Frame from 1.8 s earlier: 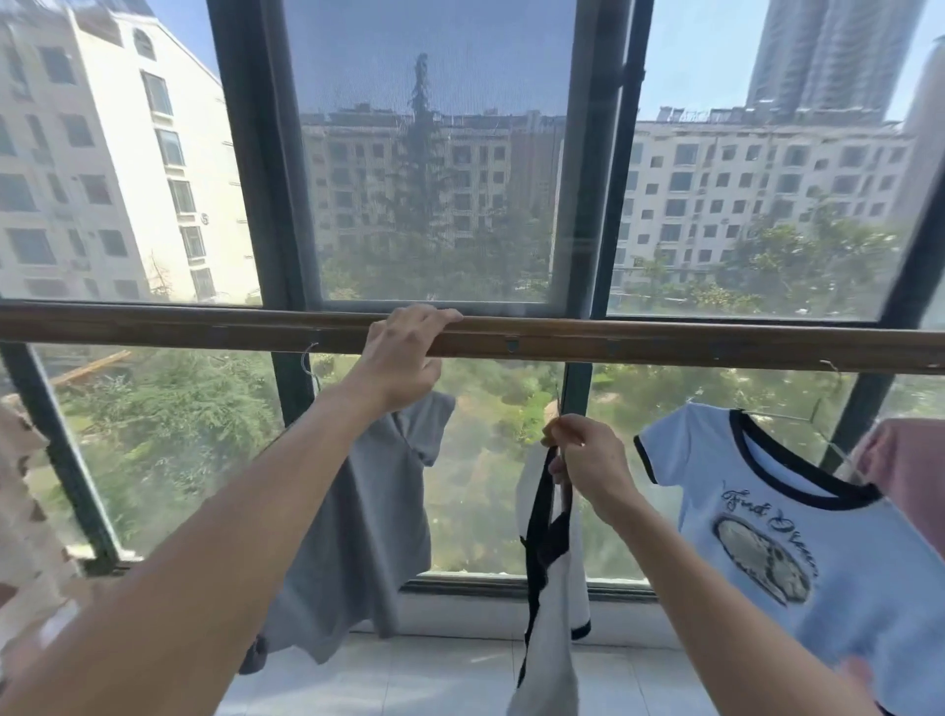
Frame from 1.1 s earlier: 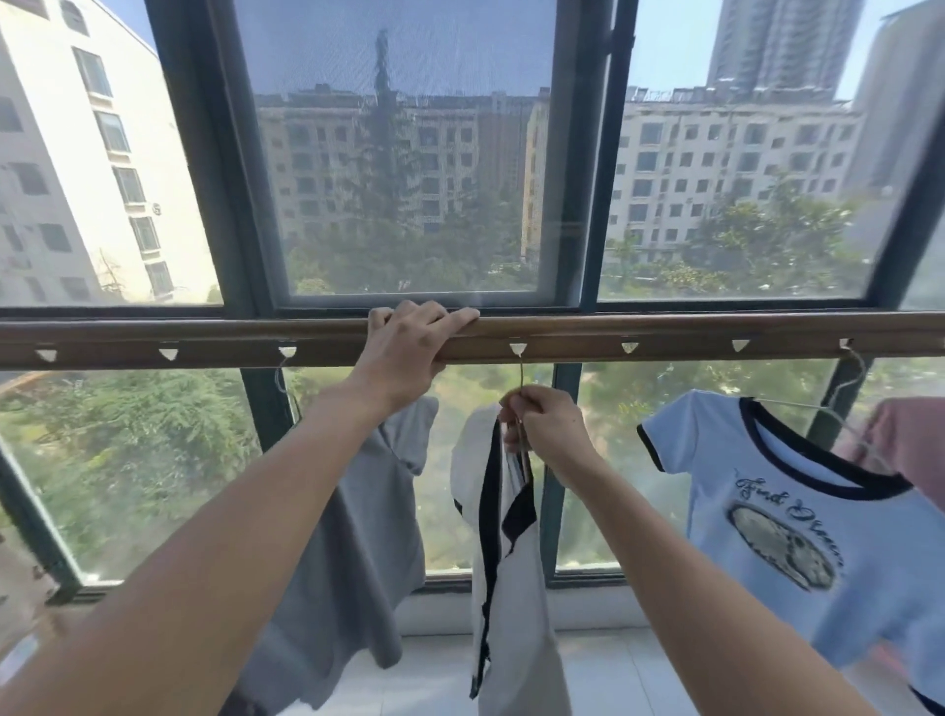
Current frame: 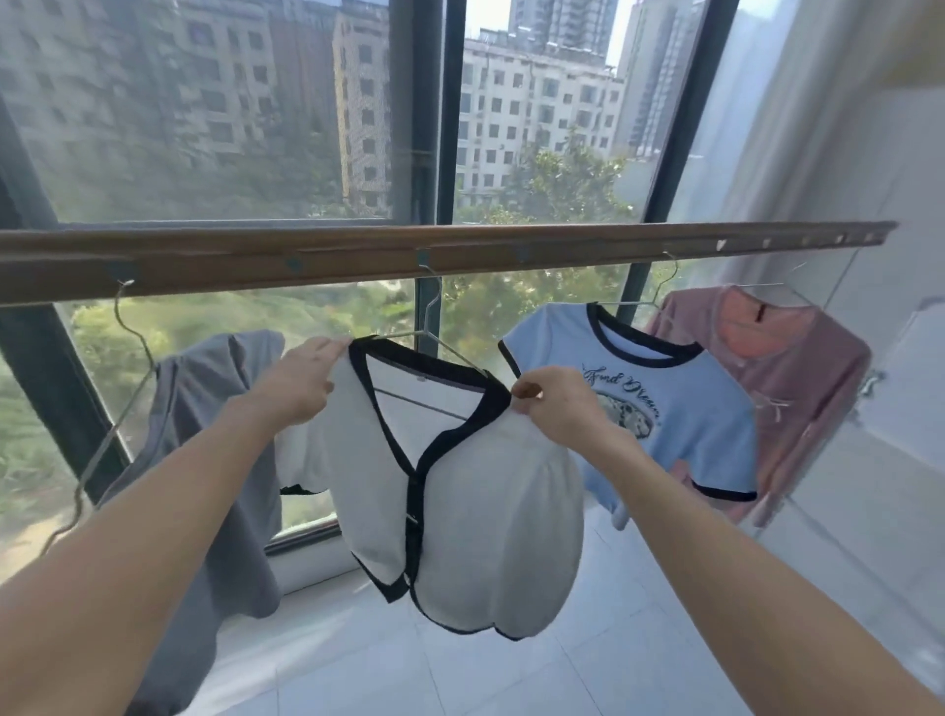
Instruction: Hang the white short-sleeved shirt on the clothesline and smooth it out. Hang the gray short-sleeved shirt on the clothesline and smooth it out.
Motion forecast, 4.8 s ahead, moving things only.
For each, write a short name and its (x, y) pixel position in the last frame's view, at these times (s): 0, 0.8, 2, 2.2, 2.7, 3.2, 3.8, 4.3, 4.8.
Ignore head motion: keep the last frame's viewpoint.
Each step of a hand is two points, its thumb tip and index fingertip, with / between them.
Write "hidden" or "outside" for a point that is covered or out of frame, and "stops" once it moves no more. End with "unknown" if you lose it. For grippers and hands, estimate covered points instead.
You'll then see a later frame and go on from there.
white shirt with black trim on hanger: (450, 495) (463, 501) (390, 540) stops
gray T-shirt on hanger: (214, 539) (214, 539) (214, 539) (214, 539) (214, 539) (242, 502) (222, 511) (221, 509) (206, 520)
left hand: (324, 380)/(343, 331) (340, 373)/(358, 340) (3, 443)/(31, 424) outside outside/(8, 407) (77, 362)/(102, 337) (119, 352)/(151, 347) (120, 370)/(144, 357) (112, 367)/(131, 363)
right hand: (520, 401)/(513, 399) (497, 374)/(487, 360) (268, 375)/(288, 396) (164, 417)/(174, 441) (165, 427)/(213, 380) (214, 411)/(208, 386) (261, 465)/(272, 440) (290, 465)/(271, 475) (193, 377)/(183, 381)

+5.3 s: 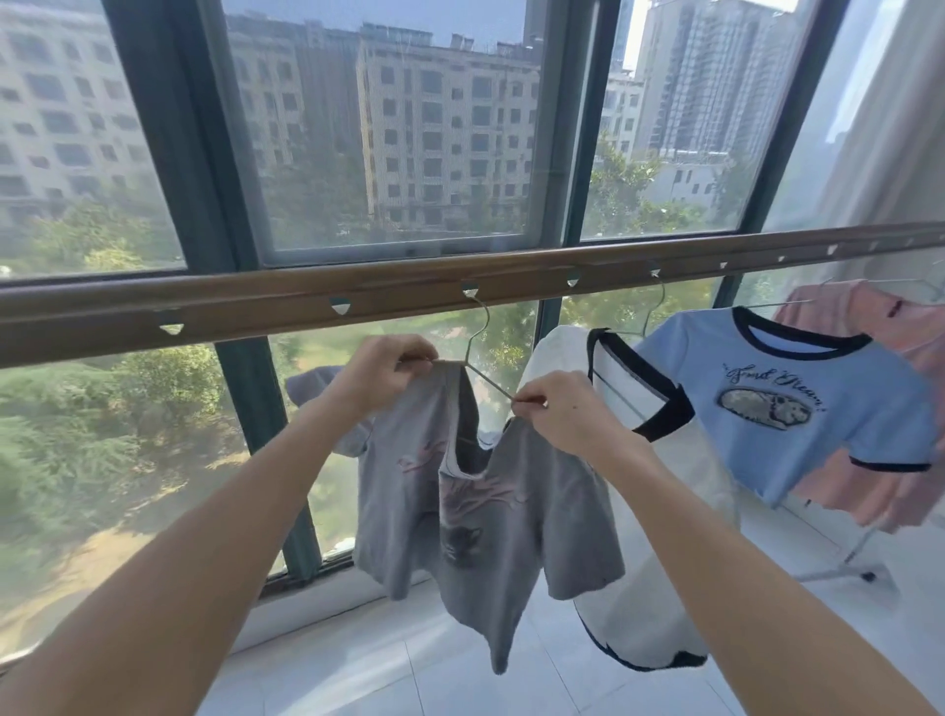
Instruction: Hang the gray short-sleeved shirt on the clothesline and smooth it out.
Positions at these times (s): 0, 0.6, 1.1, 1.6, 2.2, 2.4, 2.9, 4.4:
gray T-shirt on hanger: (465, 502) (453, 495) (461, 497) (488, 494) (498, 505) stops
left hand: (421, 365)/(434, 362) (342, 364)/(350, 353) (247, 411)/(273, 416) (406, 376)/(428, 370) (409, 373)/(422, 372) (433, 354)/(441, 354) (464, 373)/(476, 376) (450, 370)/(462, 365)
right hand: (525, 402)/(515, 410) (532, 390)/(526, 408) (539, 382)/(526, 398) (554, 380)/(540, 395) (566, 382)/(546, 391) (561, 384)/(541, 391) (628, 490)/(625, 455) (570, 378)/(567, 381)

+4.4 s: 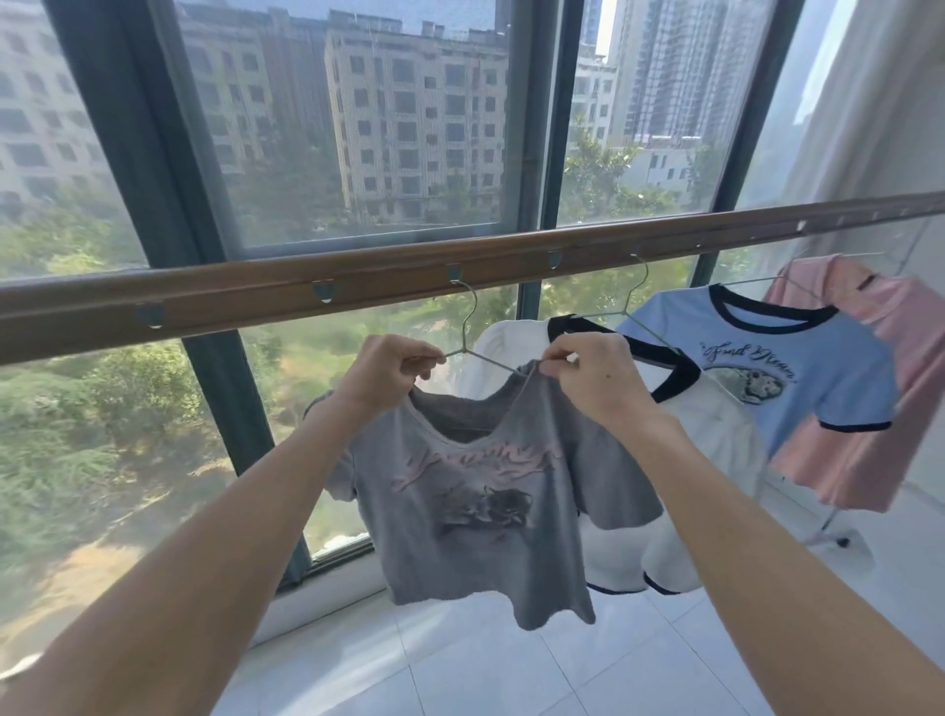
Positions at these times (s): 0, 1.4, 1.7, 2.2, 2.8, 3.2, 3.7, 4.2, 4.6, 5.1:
gray T-shirt on hanger: (480, 495) (481, 503) (497, 502) (491, 495) (527, 496) (506, 487) (453, 504) (340, 571) (317, 631) (340, 606)
left hand: (426, 361)/(437, 356) (291, 422)/(316, 425) (307, 431)/(321, 437) (423, 372)/(435, 350) (429, 371)/(450, 337) (331, 327)/(345, 286) (245, 330)/(260, 255) (227, 328)/(243, 251) (208, 341)/(228, 252) (206, 375)/(246, 300)
right hand: (546, 364)/(543, 367) (557, 371)/(544, 388) (565, 372)/(550, 388) (558, 380)/(546, 393) (497, 343)/(499, 324) (466, 337)/(459, 348) (431, 324)/(418, 342) (325, 370)/(316, 389) (300, 421)/(303, 394) (400, 460)/(393, 444)

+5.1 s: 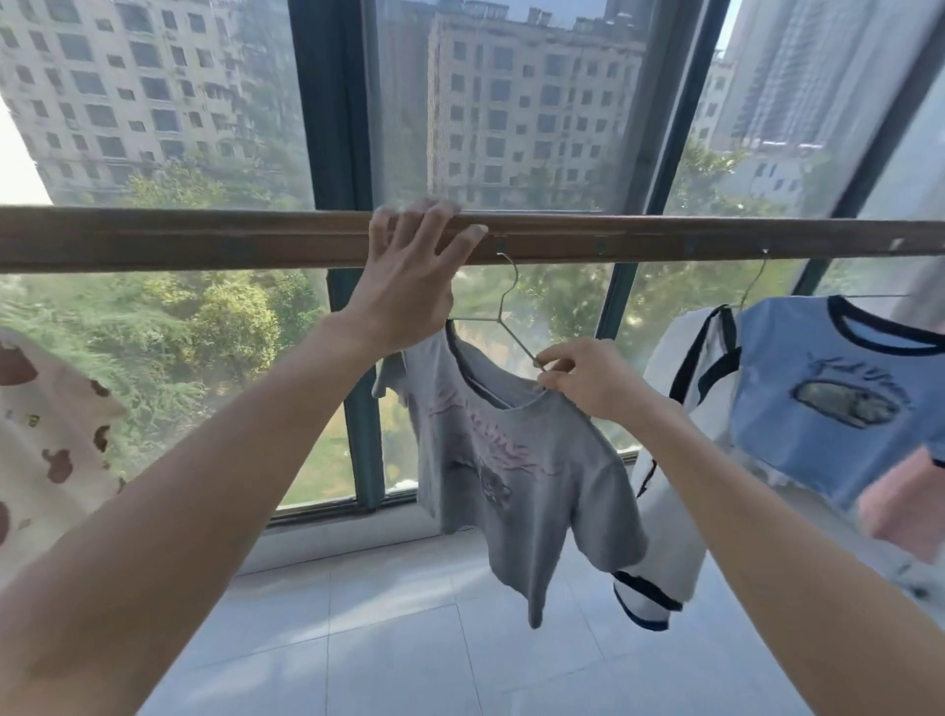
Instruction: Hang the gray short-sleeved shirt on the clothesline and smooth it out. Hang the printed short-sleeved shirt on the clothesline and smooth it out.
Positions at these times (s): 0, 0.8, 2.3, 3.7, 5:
gray T-shirt on hanger: (499, 458) (518, 478) (474, 424) stops
cream and brown printed T-shirt on hanger: (52, 443) (52, 443) (101, 507) (162, 511) (147, 507)
left hand: (436, 280)/(472, 230) (319, 382)/(335, 346) outside outside outside
right hand: (544, 371)/(536, 361) (469, 343)/(457, 322) outside/(13, 410) (141, 372)/(129, 358) (102, 391)/(116, 383)

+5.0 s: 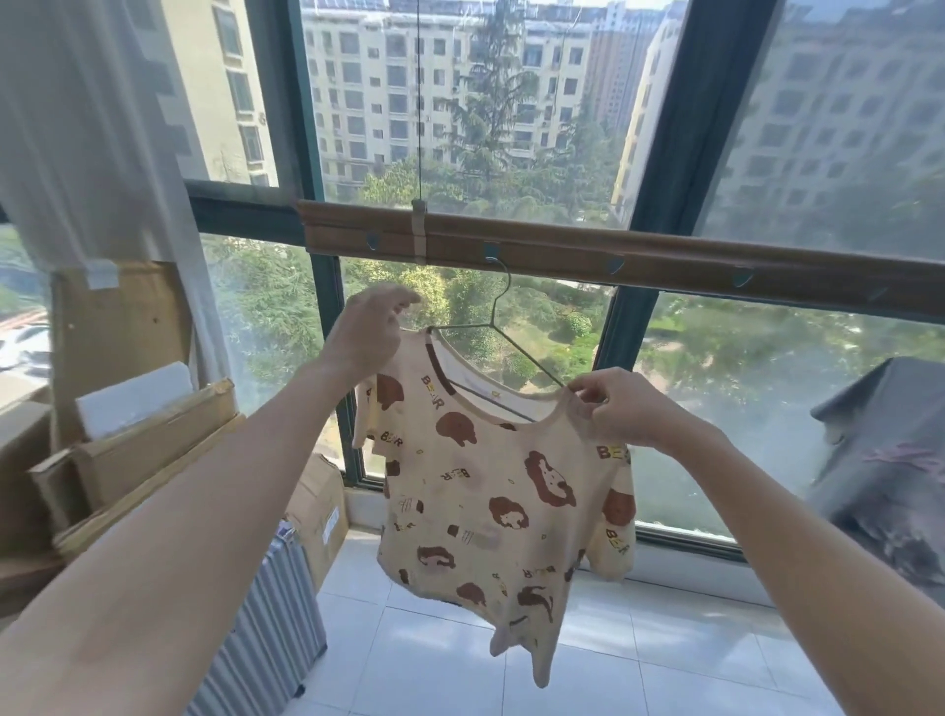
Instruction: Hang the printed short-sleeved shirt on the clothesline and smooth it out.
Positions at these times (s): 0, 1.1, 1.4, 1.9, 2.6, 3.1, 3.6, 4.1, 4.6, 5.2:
cream and brown printed T-shirt on hanger: (495, 487) (408, 451) (444, 450) (633, 494) (784, 559) (778, 551) (681, 522) (634, 512) (658, 523) (700, 546)
left hand: (387, 311)/(414, 294) (376, 222)/(413, 196) (444, 227)/(442, 208) (670, 243)/(646, 233) (698, 254)/(651, 249) (696, 254)/(650, 247) (656, 235)/(673, 243) (672, 232)/(697, 240) (649, 236)/(684, 241) (653, 277)/(692, 270)
right hand: (563, 397)/(556, 388) (411, 288)/(398, 287) (499, 287)/(490, 282) (702, 334)/(690, 327) (806, 355)/(790, 351) (810, 355)/(788, 347) (688, 344)/(668, 341) (708, 349)/(689, 345) (709, 358)/(685, 353) (709, 448)/(724, 406)

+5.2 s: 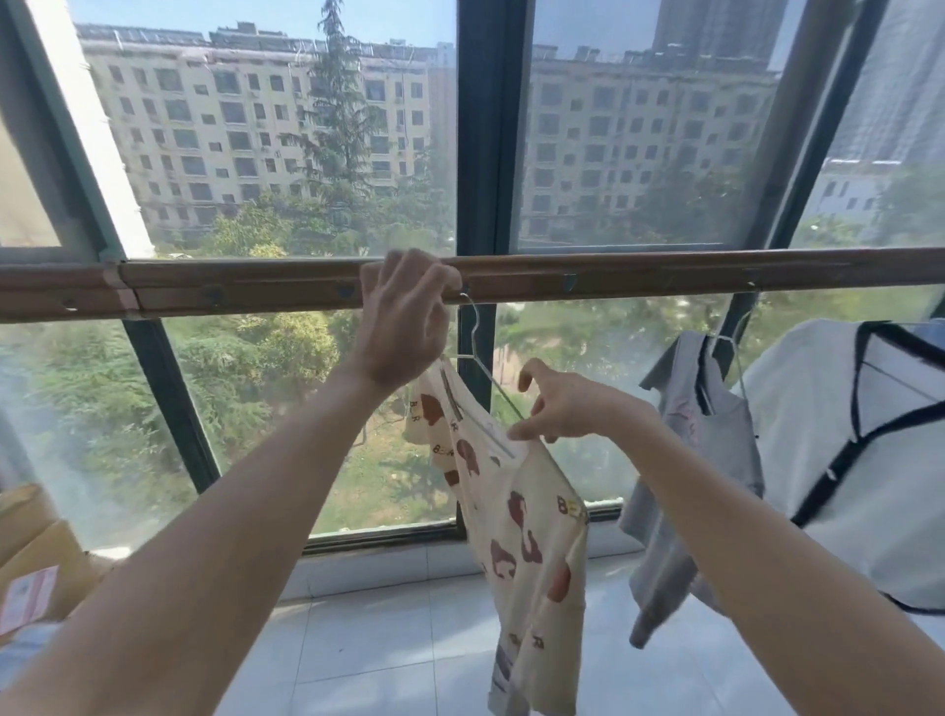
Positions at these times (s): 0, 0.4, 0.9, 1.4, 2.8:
cream and brown printed T-shirt on hanger: (517, 524) (493, 509) (476, 508) (480, 517) (481, 523)
left hand: (420, 296)/(449, 286) (395, 355)/(414, 342) (423, 376)/(432, 386) (416, 383)/(424, 386) (321, 435)/(335, 433)
right hand: (509, 436)/(519, 396) (552, 406)/(562, 416) (578, 405)/(572, 407) (552, 390)/(547, 390) (617, 423)/(623, 441)

